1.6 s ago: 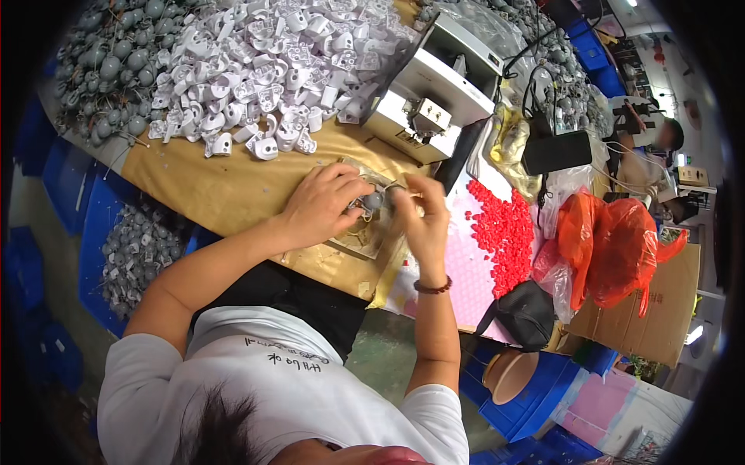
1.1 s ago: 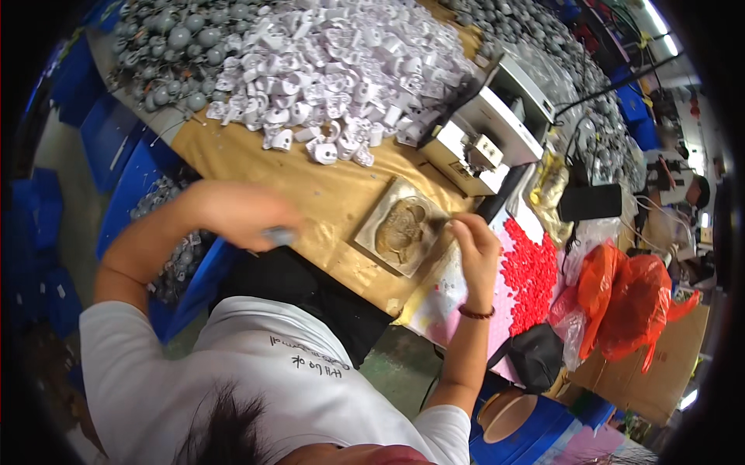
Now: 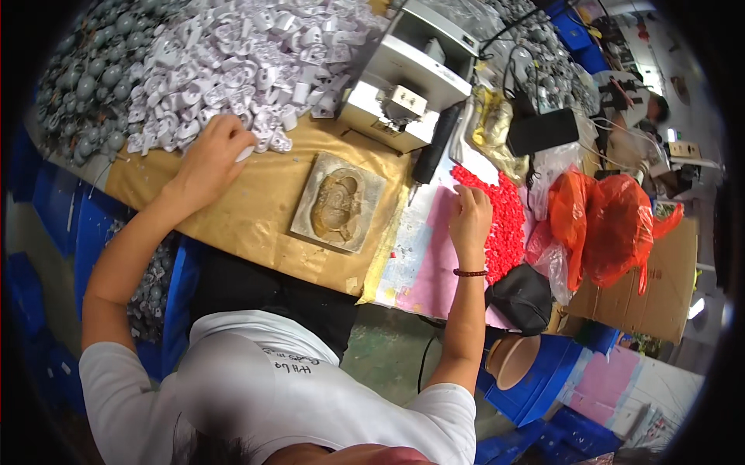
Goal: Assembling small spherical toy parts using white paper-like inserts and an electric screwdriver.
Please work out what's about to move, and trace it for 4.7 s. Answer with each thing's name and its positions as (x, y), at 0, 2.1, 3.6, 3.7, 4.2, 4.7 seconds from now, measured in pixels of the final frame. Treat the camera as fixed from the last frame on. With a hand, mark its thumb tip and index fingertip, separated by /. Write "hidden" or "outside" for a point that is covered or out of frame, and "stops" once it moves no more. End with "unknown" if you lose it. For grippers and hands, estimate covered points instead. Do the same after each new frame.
white plastic insert: (244, 151) (333, 190) (338, 199) stops
left hand: (241, 158)/(247, 143) (319, 200)/(335, 183) (198, 130)/(203, 111) (164, 90)/(167, 75) (73, 84)/(74, 77) (101, 33)/(91, 43)
right hand: (460, 200)/(458, 189) (335, 211)/(341, 203) (565, 319)/(565, 325) (563, 308)/(564, 311) (550, 260)/(558, 260) (546, 245)/(558, 244)

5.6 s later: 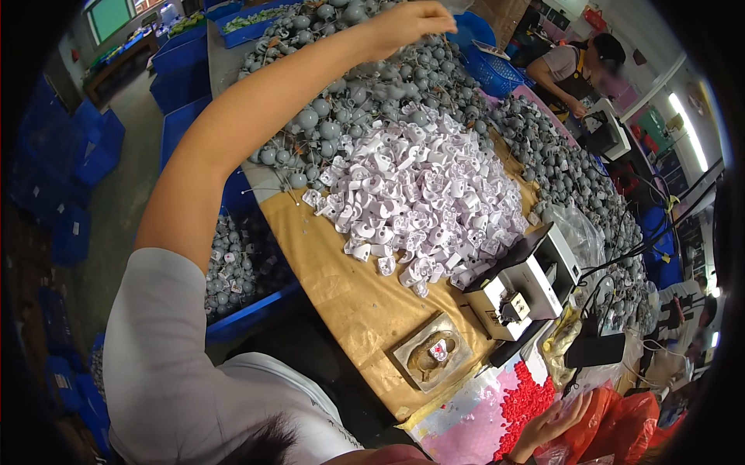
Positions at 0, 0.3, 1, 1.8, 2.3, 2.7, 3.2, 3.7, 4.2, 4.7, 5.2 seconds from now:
gray ball toy assembly: hidden (464, 98) (483, 169) (466, 240) (472, 266) (491, 314) (422, 360) (414, 356) (426, 348) (432, 343) (442, 334)
left hand: (427, 37)/(428, 43) (468, 51)/(466, 59) (525, 151)/(515, 156) (509, 219)/(520, 204) (506, 203)/(518, 199) (485, 195)/(501, 170) (415, 382)/(443, 354) (414, 375)/(433, 347) (424, 361)/(435, 339) (435, 355)/(444, 340) (437, 347)/(456, 331)
right hand: (563, 406)/(582, 398) (552, 399)/(569, 388) (517, 363)/(528, 350) (466, 253)/(474, 239) (497, 260)/(499, 247) (498, 353)/(504, 341) (445, 381)/(448, 368) (435, 372)/(437, 367) (440, 369)/(443, 350) (455, 360)/(457, 353) (444, 369)/(445, 349)

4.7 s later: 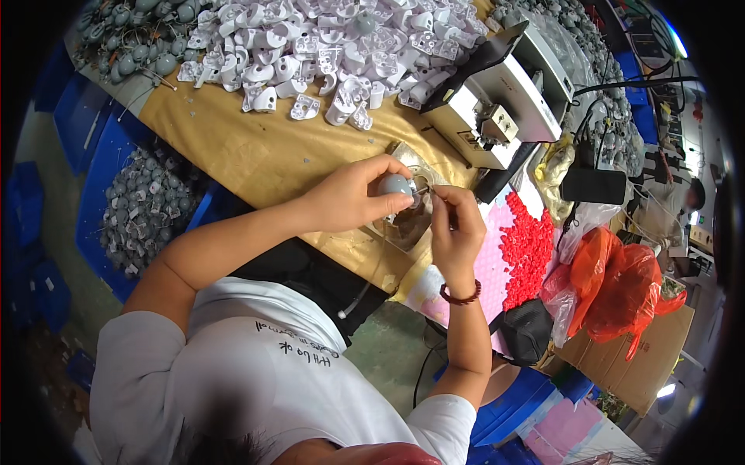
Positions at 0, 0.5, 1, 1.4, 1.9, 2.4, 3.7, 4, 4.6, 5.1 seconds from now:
gray ball toy assembly: (395, 189) (405, 174) (404, 172) (399, 171) (400, 172) (408, 181) (417, 200) (420, 198) stops
black electric screwdriver: (501, 174) (501, 174) (501, 174) (501, 174) (501, 174) (501, 174) (599, 214) (603, 142) (557, 198) (550, 218)
left hand: (403, 206)/(409, 182) (402, 194)/(422, 168) (397, 196)/(412, 186) (381, 202)/(406, 195) (385, 203)/(409, 197) (390, 204)/(403, 199) (403, 201)/(415, 188) stops
right hand: (431, 206)/(431, 197) (421, 219)/(414, 194) (414, 227)/(411, 205) (451, 234)/(455, 210) (455, 233)/(461, 224) (436, 223)/(439, 203) (579, 181)/(617, 190) (574, 105)/(609, 104) (485, 172)/(551, 144) (471, 184)/(548, 159)

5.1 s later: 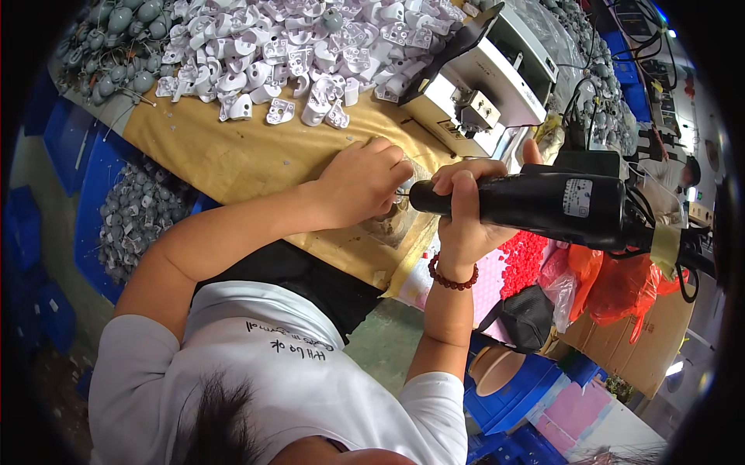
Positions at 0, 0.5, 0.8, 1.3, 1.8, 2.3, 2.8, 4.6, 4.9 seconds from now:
gray ball toy assembly: outside outside outside outside outside outside outside (355, 213) (353, 253)
black electric screwdriver: (530, 203) (521, 229) (517, 225) (520, 168) (481, 162) stops
white plastic insert: (338, 117) (338, 117) (338, 117) (338, 117) (338, 117) (338, 117) (355, 93) (393, 188) (393, 188)
left hand: (385, 193)/(401, 178) (386, 193)/(400, 178) (388, 193)/(400, 178) (387, 194)/(400, 176) (385, 202)/(397, 187) (181, 219)/(191, 195) (334, 130)/(347, 120) (397, 159)/(391, 154) (393, 223)/(389, 230)
right hand: (448, 173)/(528, 140) (419, 193)/(494, 157) (415, 191)/(489, 150) (515, 179)/(528, 169) (442, 158)/(435, 159) (496, 222)/(497, 211) (494, 220)/(493, 216) (437, 214)/(482, 171) (403, 228)/(394, 202)

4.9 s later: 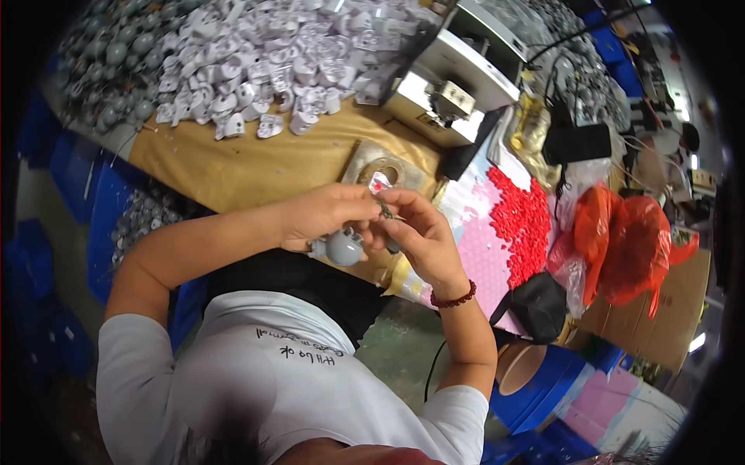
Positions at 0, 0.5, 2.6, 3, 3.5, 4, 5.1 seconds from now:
gray ball toy assembly: (345, 246) (346, 211) (391, 181) (391, 179) (391, 176) (387, 185) (388, 188)
black electric screwdriver: (468, 149) (468, 149) (468, 149) (468, 149) (468, 149) (557, 158) (498, 160)
left hand: (380, 215)/(379, 223) (345, 222)/(360, 202) (361, 199)/(360, 198) (360, 204)/(367, 195) (374, 192)/(383, 179) stops
right hand: (391, 219)/(381, 197) (391, 201)/(384, 179) (395, 196)/(405, 171) (391, 194)/(406, 172) (474, 147)/(498, 134) (537, 126)/(574, 123) (436, 146)/(502, 103)

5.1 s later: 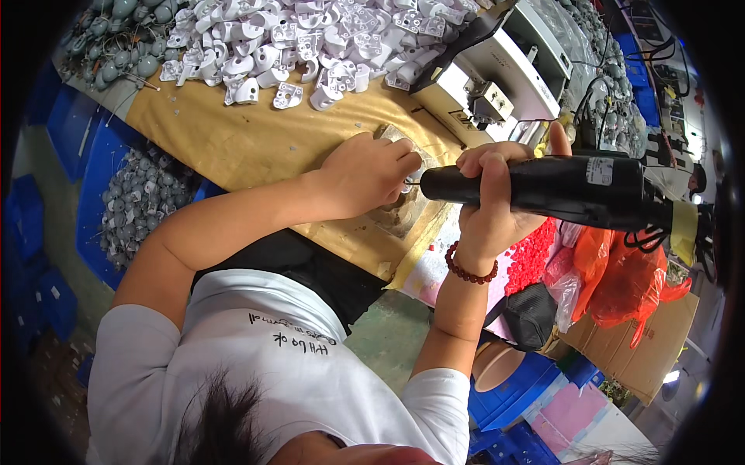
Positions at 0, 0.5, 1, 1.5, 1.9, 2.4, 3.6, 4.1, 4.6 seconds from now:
gray ball toy assembly: (409, 181) (408, 177) (409, 177) (411, 174) (414, 179) (175, 230) hidden hidden hidden
black electric screwdriver: (547, 189) (533, 222) (535, 201) (518, 159) stops
white plastic insert: hidden hidden hidden hidden hidden hidden (329, 139) (405, 184) (400, 176)
left hand: (395, 185)/(406, 170) (395, 185)/(410, 169) (395, 184)/(412, 165) (394, 185)/(412, 165) (393, 188)/(415, 174) (182, 231)/(200, 212) (316, 157)/(325, 145) (386, 186)/(417, 172) (356, 121)/(381, 97)
right hand: (480, 156)/(553, 124) (440, 181)/(501, 160) (443, 169)/(487, 147) (538, 179)/(541, 168) (450, 159)/(445, 151) (490, 179)/(493, 167) (516, 202)/(518, 196) (470, 205)/(475, 196) (401, 195)/(401, 184)

